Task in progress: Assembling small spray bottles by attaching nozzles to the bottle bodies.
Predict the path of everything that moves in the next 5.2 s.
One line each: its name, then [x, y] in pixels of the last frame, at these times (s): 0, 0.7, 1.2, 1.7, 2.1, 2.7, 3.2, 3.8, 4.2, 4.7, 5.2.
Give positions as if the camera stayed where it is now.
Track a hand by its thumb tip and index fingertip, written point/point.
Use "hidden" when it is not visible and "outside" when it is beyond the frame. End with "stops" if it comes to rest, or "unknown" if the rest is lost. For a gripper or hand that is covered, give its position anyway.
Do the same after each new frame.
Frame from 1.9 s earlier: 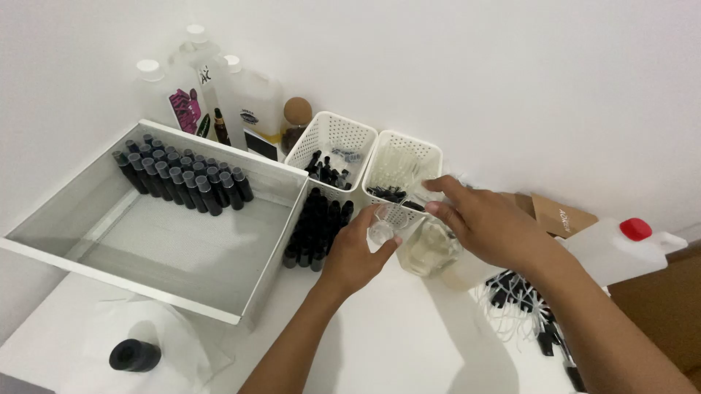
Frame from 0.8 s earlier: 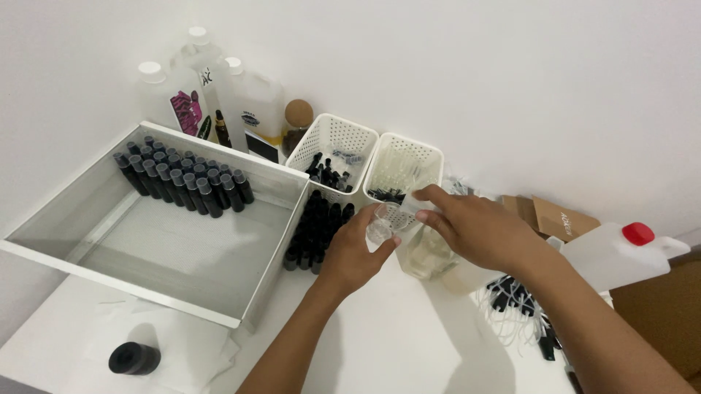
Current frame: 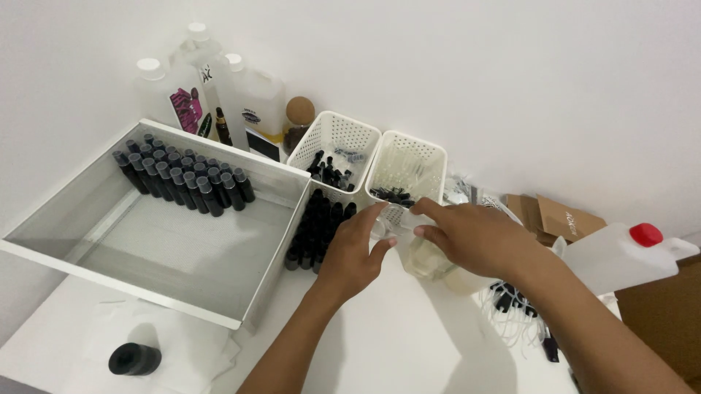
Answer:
small clear glass beaker: [384, 227] [338, 208] [365, 273] [403, 253] [411, 235] [410, 239] [422, 236] [449, 224] [440, 216] [440, 207] [431, 204]
translucent plastic graduated cylinder: [416, 219] [409, 219] [399, 224] stops
small black spray bottle body: hidden hidden hidden hidden hidden [333, 264] [356, 193] [361, 179] [367, 179] stops
left hand: [392, 237]/[385, 205] [356, 224]/[333, 189] [381, 289]/[365, 250] [354, 273]/[349, 217] [325, 270]/[326, 253] [340, 273]/[336, 270] [361, 185]/[353, 163] [366, 183]/[373, 163] [369, 185]/[371, 163] [371, 186]/[373, 163] [364, 186]/[370, 163]
right hand: [427, 230]/[419, 215] [402, 215]/[415, 203] [382, 293]/[402, 246] [396, 270]/[411, 232] [408, 253]/[419, 217] [406, 256]/[413, 220] [418, 247]/[428, 214] [451, 234]/[460, 197] [443, 225]/[445, 192] [442, 220]/[443, 184] [434, 217]/[434, 182]

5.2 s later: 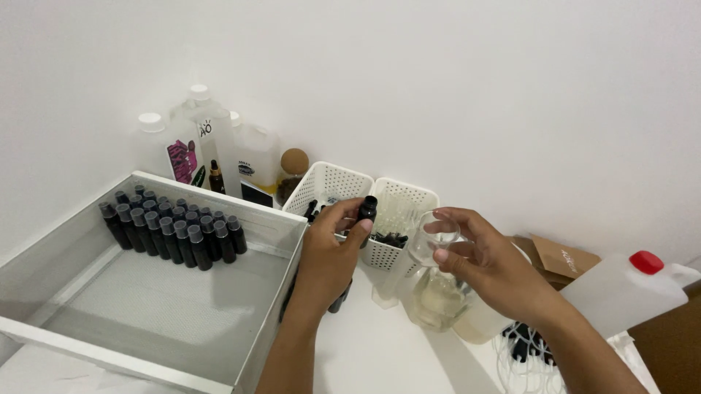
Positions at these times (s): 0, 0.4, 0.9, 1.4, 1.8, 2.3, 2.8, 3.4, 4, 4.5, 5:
small clear glass beaker: [434, 240] [431, 235] [440, 231] [434, 209] [419, 197] [415, 199] [411, 195] [409, 197] [408, 197] [402, 195] [397, 192]
small black spray bottle body: [365, 213] [364, 214] [364, 215] [376, 217] [384, 220] [382, 220] [379, 218] [384, 220] [386, 220] [383, 219] [379, 218]
left hand: [364, 224]/[368, 202] [364, 226]/[366, 202] [363, 230]/[364, 203] [377, 231]/[378, 205] [383, 235]/[387, 207] [380, 234]/[388, 207] [375, 230]/[383, 205] [380, 230]/[386, 204] [383, 229]/[389, 203] [379, 229]/[386, 204] [374, 228]/[380, 202]
right hand: [439, 252]/[433, 218] [435, 250]/[432, 213] [444, 243]/[438, 209] [438, 223]/[434, 185] [425, 214]/[420, 174] [420, 209]/[408, 179] [417, 203]/[398, 177] [419, 209]/[405, 174] [422, 209]/[406, 171] [418, 206]/[401, 169] [415, 206]/[395, 168]

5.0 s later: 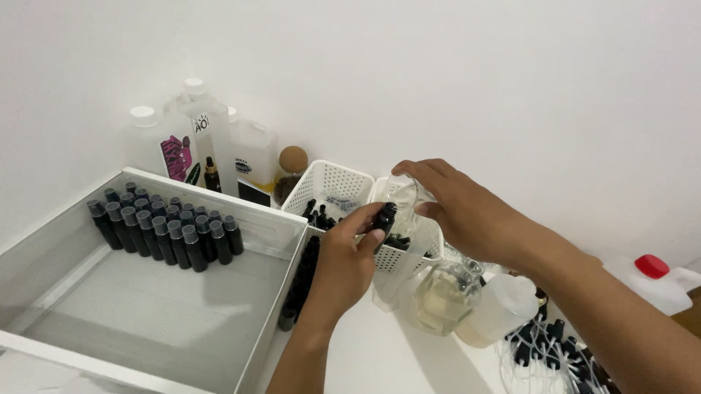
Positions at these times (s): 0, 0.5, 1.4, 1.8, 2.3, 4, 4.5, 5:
small clear glass beaker: [402, 194] [397, 193] [400, 196] [401, 197] [400, 198] outside outside outside
small black spray bottle body: [382, 220] [380, 219] [383, 220] [383, 222] [384, 223] [366, 219] [357, 218] [355, 218]
left hand: [377, 230]/[383, 204] [375, 229]/[383, 203] [378, 232]/[388, 206] [377, 234]/[386, 208] [379, 233]/[387, 209] [372, 228]/[359, 201] [368, 228]/[350, 205] [365, 226]/[348, 204]
right hand: [420, 209]/[400, 169] [417, 206]/[394, 168] [423, 208]/[395, 168] [425, 209]/[397, 170] [427, 211]/[394, 174] outside outside/[581, 393] outside/[598, 384]

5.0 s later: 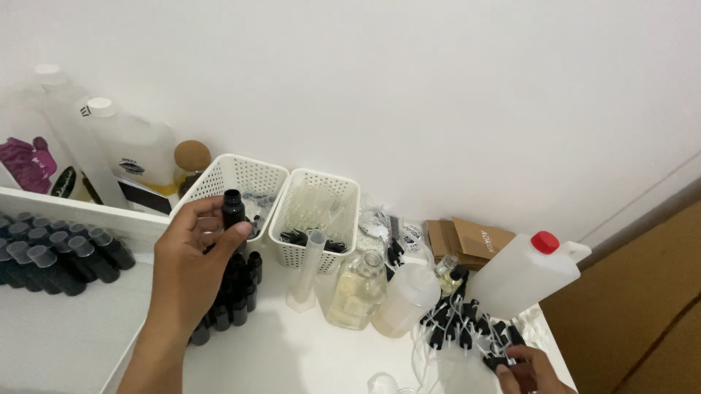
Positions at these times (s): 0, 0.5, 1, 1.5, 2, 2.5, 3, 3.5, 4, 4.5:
small black spray bottle body: [234, 217] [258, 219] [251, 221] [242, 232] [235, 227] [225, 227] [211, 225] [214, 229] [199, 248] [210, 222]
black spray nozzle with dip tube: [498, 363] [485, 328] [351, 255] [301, 201] [262, 199] [250, 193] [242, 190] [222, 187] [193, 189] [212, 179]
left hand: [245, 225]/[228, 201] [266, 230]/[261, 201] [261, 231]/[258, 203] [252, 235]/[262, 211] [251, 230]/[245, 197] [237, 216]/[245, 198] [224, 212]/[230, 194] [216, 213]/[238, 207] [192, 228]/[231, 218] [216, 220]/[241, 202]
right hand: [499, 364]/[506, 353] [498, 342]/[495, 319] [363, 262]/[361, 240] [309, 196]/[297, 193] [240, 186]/[272, 215] [243, 202]/[239, 200] [238, 199]/[245, 190] [209, 195]/[206, 192] [178, 192]/[173, 215] [192, 195]/[187, 202]

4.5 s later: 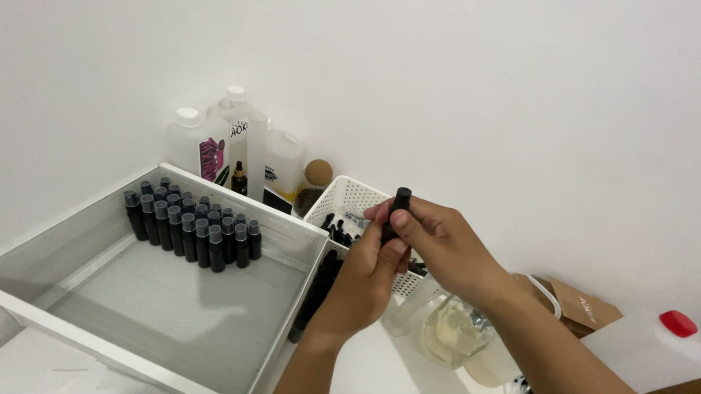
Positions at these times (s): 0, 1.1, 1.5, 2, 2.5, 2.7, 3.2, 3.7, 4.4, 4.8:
small black spray bottle body: [391, 238] [424, 259] [465, 264] [490, 257] [487, 256] [482, 256] [433, 270] [433, 264] [252, 235] [227, 248]
black spray nozzle with dip tube: [401, 202] [425, 209] [486, 218] [514, 208] [513, 208] [506, 209] [443, 229] [456, 236] [293, 240] [233, 241]
small clear plastic spray cap: hidden hidden hidden hidden hidden hidden [459, 209] [474, 234] [293, 237] [235, 238]
left hand: [401, 237]/[409, 225] [418, 242]/[415, 212] [386, 205]/[385, 209] [346, 227]/[349, 224] [346, 227]/[349, 217] [369, 205]/[366, 202] [448, 205]/[449, 202] [467, 204]/[478, 222] [248, 203]/[261, 219] [242, 251]/[234, 251]
right hand: [394, 213]/[372, 217] [436, 285]/[434, 250] [482, 290]/[486, 260] [514, 284]/[512, 252] [512, 284]/[509, 251] [509, 283]/[502, 251] [457, 292]/[450, 261] [430, 291]/[456, 276] [484, 293]/[465, 276] [477, 300]/[462, 283]

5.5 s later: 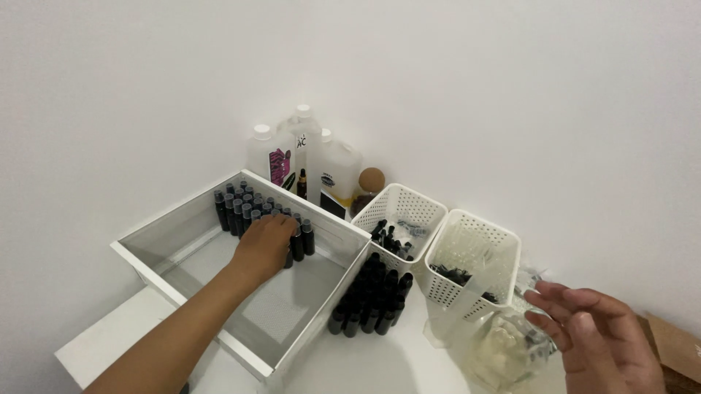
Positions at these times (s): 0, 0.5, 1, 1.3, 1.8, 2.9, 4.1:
translucent plastic graduated cylinder: [460, 308] [460, 308] [460, 308] [459, 319] [460, 321] [457, 324] [457, 326]
clear glass bottle of pale yellow liquid: [507, 352] [507, 352] [507, 352] [507, 352] [507, 352] [494, 376] [523, 353]
left hand: [276, 245]/[291, 237] [297, 233]/[302, 222] [448, 355]/[434, 321] [445, 345]/[439, 333] [442, 357]/[435, 342] [436, 358]/[437, 335] [437, 360]/[437, 340]
right hand: [581, 320]/[567, 300] [644, 331]/[629, 311] [664, 337]/[653, 319] outside/[694, 377] [517, 364]/[561, 337] [470, 386]/[527, 345] [512, 379]/[512, 301]

